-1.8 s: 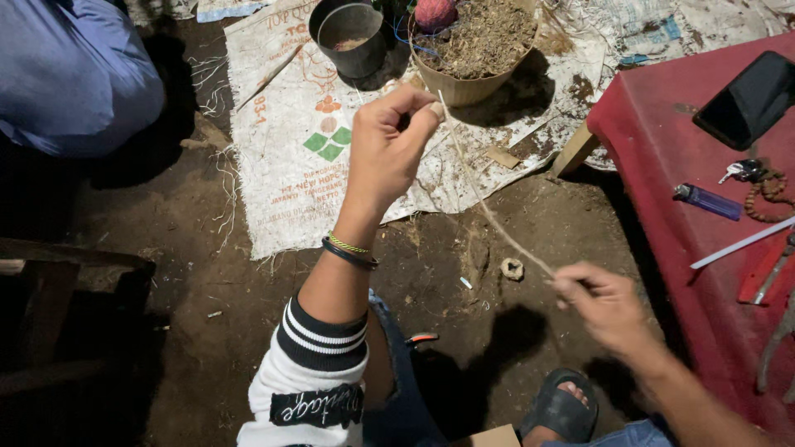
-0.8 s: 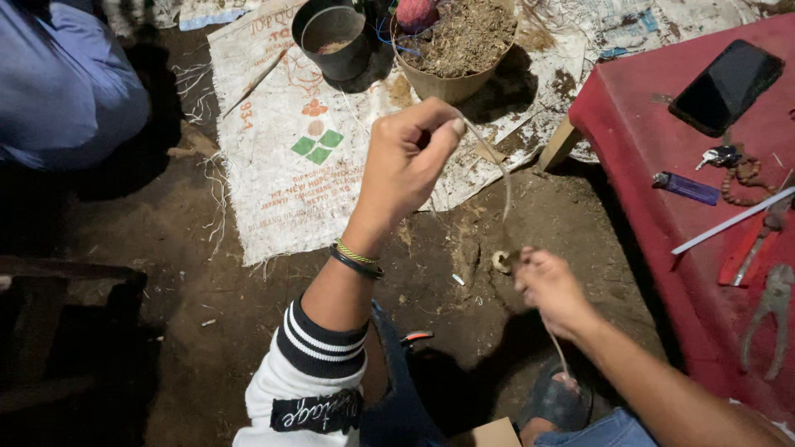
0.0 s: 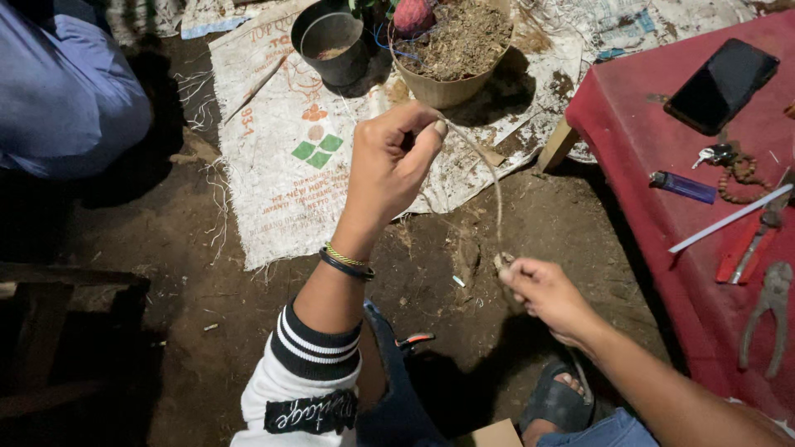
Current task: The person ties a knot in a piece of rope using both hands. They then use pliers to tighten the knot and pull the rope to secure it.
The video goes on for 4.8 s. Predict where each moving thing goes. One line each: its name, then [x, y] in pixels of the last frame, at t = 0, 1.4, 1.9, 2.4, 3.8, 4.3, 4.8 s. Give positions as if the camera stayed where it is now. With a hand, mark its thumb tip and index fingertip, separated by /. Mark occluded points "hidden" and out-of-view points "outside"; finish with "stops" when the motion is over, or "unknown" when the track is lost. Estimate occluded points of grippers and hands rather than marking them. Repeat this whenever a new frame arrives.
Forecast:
short piece of tan rope: [499, 223] [508, 218] [533, 212] [488, 235] [461, 180] [467, 176] [533, 271]
left hand: [439, 124]/[436, 134] [406, 113]/[413, 123] [418, 126]/[425, 121] [417, 112]/[422, 116] [250, 92]/[252, 94] [264, 88]/[269, 94] [423, 98]/[423, 110]
right hand: [507, 275]/[506, 285] [535, 259]/[535, 246] [552, 246]/[549, 239] [501, 272]/[503, 262] [640, 253]/[642, 242] [652, 245]/[646, 239] [781, 231]/[771, 222]

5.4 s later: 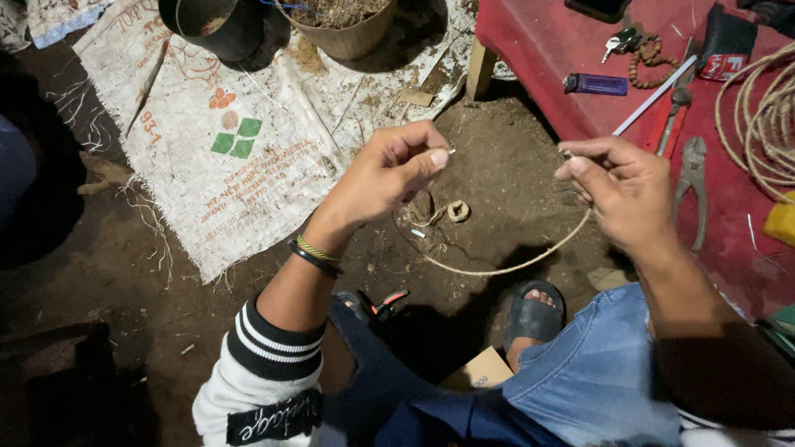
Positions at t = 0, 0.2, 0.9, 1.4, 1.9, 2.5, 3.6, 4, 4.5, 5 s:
short piece of tan rope: [478, 273] [482, 282] [474, 280] [474, 282] [470, 277] [433, 227] [445, 228] [477, 232] [481, 233] [495, 229]
grey metal pliers: [692, 184] [692, 184] [692, 184] [692, 184] [692, 184] [692, 184] [544, 183] [524, 181] [519, 181] [516, 181]
left hand: [446, 157]/[438, 169] [461, 176]/[451, 186] [487, 216]/[470, 221] [489, 221]/[469, 224] [483, 216]/[469, 219] [443, 157]/[433, 164] [463, 168]/[459, 173] [480, 178]/[475, 186] [484, 178]/[482, 183] [484, 178]/[484, 183]
right hand: [574, 163]/[565, 148] [553, 190]/[541, 179] [524, 215]/[514, 205] [515, 222]/[505, 211] [517, 218]/[507, 207] [666, 194]/[721, 166] [531, 193]/[535, 152] [523, 188]/[521, 154] [522, 191]/[520, 154] [531, 191]/[523, 155]

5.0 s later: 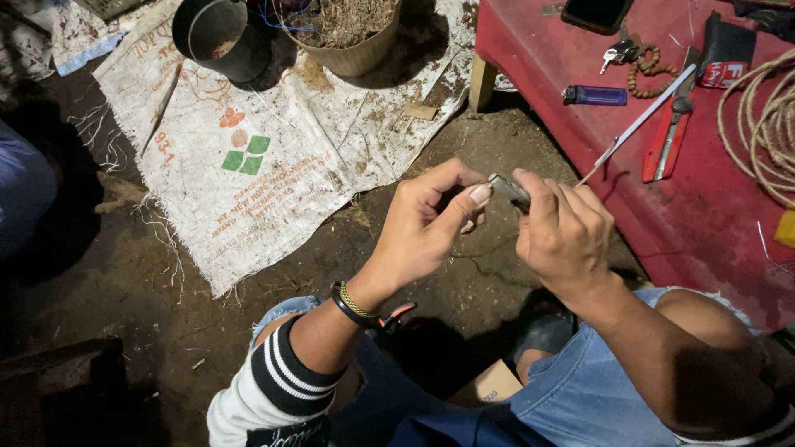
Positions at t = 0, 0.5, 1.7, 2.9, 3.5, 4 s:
short piece of tan rope: [497, 242] [576, 181] [544, 199] [477, 199] [471, 208] [424, 216]
grey metal pliers: [515, 195] [514, 192] [530, 220] [538, 234] [517, 243] [525, 257]
left hand: [484, 193]/[485, 197] [482, 190]/[484, 194] [494, 216]/[480, 223] [495, 260]/[504, 242] [487, 286]/[506, 261] [486, 302]/[500, 282]
right hand: [533, 204]/[523, 169] [536, 201]/[528, 162] [518, 244]/[527, 238] [545, 235]/[548, 181] [508, 236]/[535, 194] [520, 245]/[533, 223]

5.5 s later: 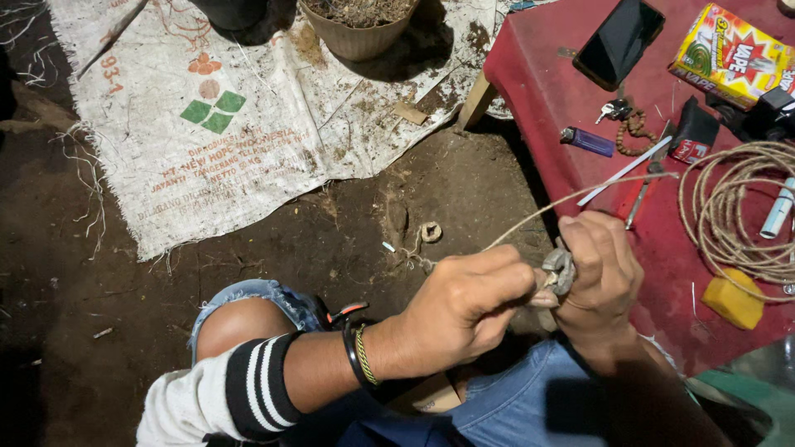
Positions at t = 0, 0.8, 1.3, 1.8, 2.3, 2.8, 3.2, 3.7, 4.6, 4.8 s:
short piece of tan rope: [497, 242] [513, 237] [473, 243] [495, 243] [492, 256] [500, 261] [564, 196] [505, 263] [491, 315] [497, 329]
grey metal pliers: [559, 271] [550, 270] [560, 267] [557, 272] [556, 285] [556, 291] [541, 235] [669, 219] [681, 223] [681, 223]
left hand: [519, 304]/[538, 295] [521, 294]/[528, 293] [530, 297]/[538, 293] [533, 298]/[522, 298] [531, 315]/[529, 310] [536, 322]/[524, 317] [512, 226]/[499, 231] [458, 151]/[450, 161] [480, 191]/[474, 197] [488, 201]/[481, 207]
right hand: [534, 256]/[568, 225] [516, 264]/[554, 231] [547, 238]/[565, 218] [527, 257]/[563, 229] [522, 272]/[555, 241] [537, 258]/[551, 242] [531, 241]/[539, 205] [647, 237]/[689, 230] [578, 224]/[579, 213] [558, 222]/[555, 213]

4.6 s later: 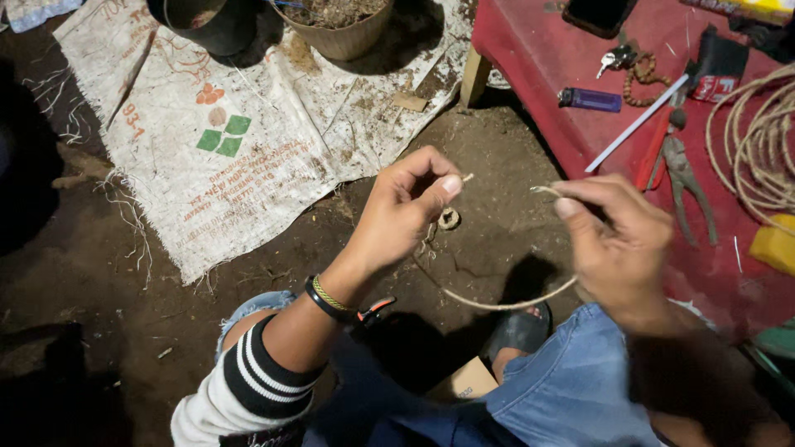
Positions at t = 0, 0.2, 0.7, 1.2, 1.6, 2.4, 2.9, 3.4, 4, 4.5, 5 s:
short piece of tan rope: [484, 307] [490, 321] [495, 339] [505, 323] [512, 228] [487, 174] [505, 219] [512, 153] [552, 49] [536, 51] outside
left hand: [458, 182]/[454, 188] [468, 190]/[463, 197] [483, 204]/[478, 211] [489, 224]/[480, 221] [473, 289]/[495, 273] [497, 318]/[508, 308] [480, 290]/[499, 272] [482, 294]/[510, 279] [481, 263]/[496, 250] [471, 268]/[489, 247] [456, 243]/[471, 222]
right hand: [566, 201]/[566, 189] [544, 202]/[539, 193] [526, 210]/[522, 202] [539, 225]/[533, 217] [564, 273]/[558, 261] [551, 293]/[559, 269] [525, 275]/[522, 249] [539, 279]/[536, 267] [532, 258]/[532, 251] [523, 255]/[526, 245] [688, 164]/[726, 151]

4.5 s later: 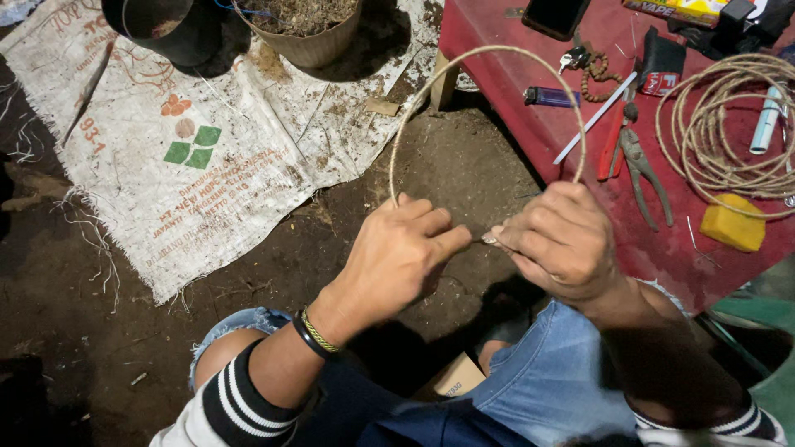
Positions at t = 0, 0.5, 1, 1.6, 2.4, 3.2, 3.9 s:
short piece of tan rope: [492, 48] outside outside outside outside outside outside
grey metal pliers: [638, 165] [638, 165] [630, 165] [531, 194] [472, 212] [470, 213] [468, 217]
left hand: [448, 260]/[464, 238] [432, 236]/[445, 214] [427, 230]/[435, 207] [430, 218]/[435, 203] [437, 214]/[450, 207] [436, 219]/[445, 209] [433, 224]/[445, 213]
right hand: [497, 244]/[498, 233] [638, 150]/[670, 135] [625, 188]/[652, 182] [519, 215]/[513, 192] [487, 250]/[481, 206] [464, 241]/[450, 201] [450, 243]/[448, 212]

